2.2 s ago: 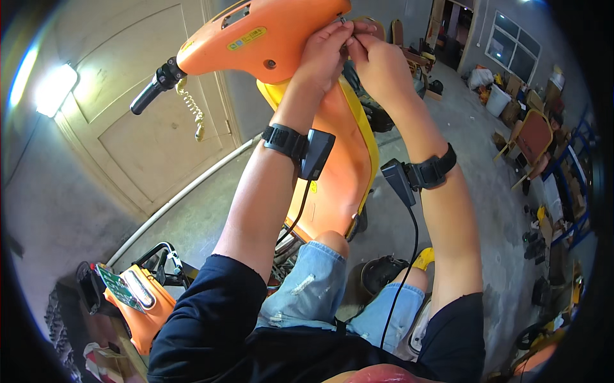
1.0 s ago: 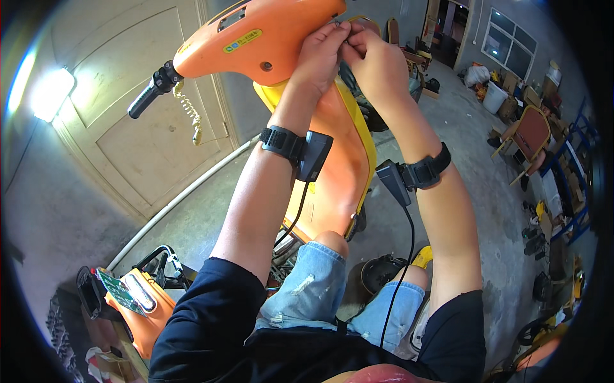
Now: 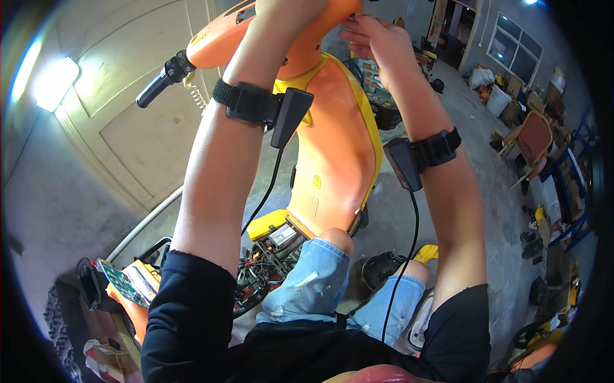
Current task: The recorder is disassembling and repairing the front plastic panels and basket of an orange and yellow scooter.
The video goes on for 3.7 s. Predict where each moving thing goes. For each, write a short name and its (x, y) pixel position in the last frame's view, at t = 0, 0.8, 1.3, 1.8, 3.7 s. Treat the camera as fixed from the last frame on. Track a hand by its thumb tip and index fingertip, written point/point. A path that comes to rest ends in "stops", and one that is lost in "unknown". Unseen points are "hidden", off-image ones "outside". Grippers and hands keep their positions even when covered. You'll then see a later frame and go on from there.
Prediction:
right hand: (359, 14)/(351, 17) (351, 17)/(346, 20) (361, 31)/(357, 20) (356, 39)/(353, 19) (349, 24)/(357, 17)

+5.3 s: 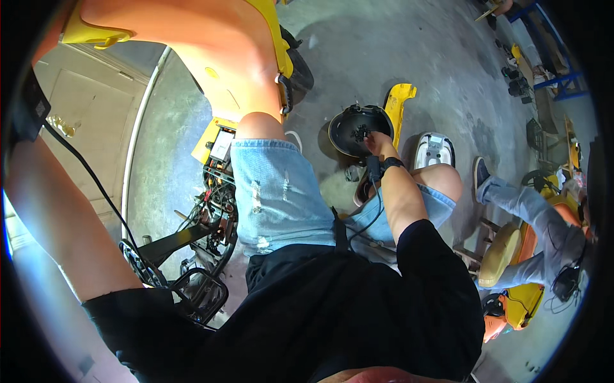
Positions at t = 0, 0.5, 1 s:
right hand: (371, 132)/(368, 134) (387, 129)/(383, 128) outside

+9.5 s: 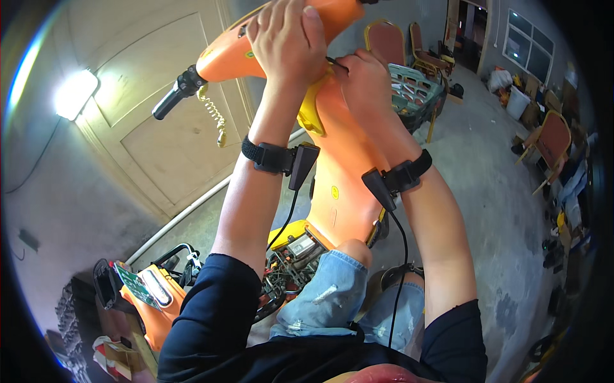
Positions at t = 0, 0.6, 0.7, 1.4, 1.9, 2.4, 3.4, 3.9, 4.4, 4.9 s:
small black L-shaped key tool: (337, 64) (336, 62) (337, 62) (344, 59) (350, 58) (337, 55) (346, 58) stops
left hand: (310, 10)/outside (334, 74)/(343, 72) (335, 71)/(346, 71) (337, 70)/(340, 72) (354, 113)/(350, 91) (355, 113)/(348, 90) stops
right hand: (336, 68)/(339, 65) (343, 70)/(343, 62) (343, 69)/(343, 61) (349, 63)/(349, 57) (349, 61)/(352, 55) (338, 55)/(346, 56) (342, 59)/(342, 52) (340, 59)/(342, 53) (342, 57)/(343, 50) (336, 61)/(339, 56)

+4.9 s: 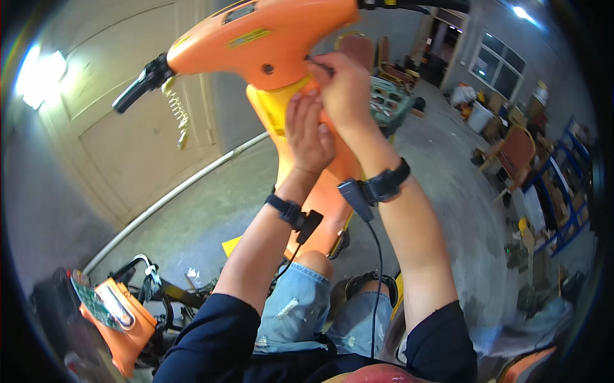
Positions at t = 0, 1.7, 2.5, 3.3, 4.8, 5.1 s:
small black L-shaped key tool: (321, 65) (301, 62) (314, 62) (308, 60) stops
left hand: (324, 123)/(317, 98) (312, 125)/(304, 100) (320, 127)/(311, 100) stops
right hand: (311, 66)/(315, 62) (298, 63)/(300, 57) (306, 60)/(309, 56) (304, 61)/(306, 58) (305, 64)/(310, 57) (315, 59)/(319, 50)

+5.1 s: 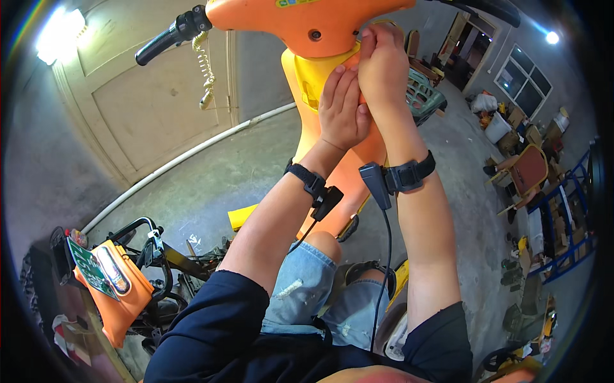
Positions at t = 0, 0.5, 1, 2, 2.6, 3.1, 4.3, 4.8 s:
small black L-shaped key tool: (359, 34) (358, 34) (371, 38) (372, 38) (358, 34) hidden hidden hidden
right hand: (367, 34)/(371, 26) (365, 26)/(370, 32) (357, 33)/(363, 38) (361, 39)/(366, 38) (350, 36)/(356, 38) (348, 43)/(360, 39) (371, 52)/(377, 56) (374, 269)/(372, 273)

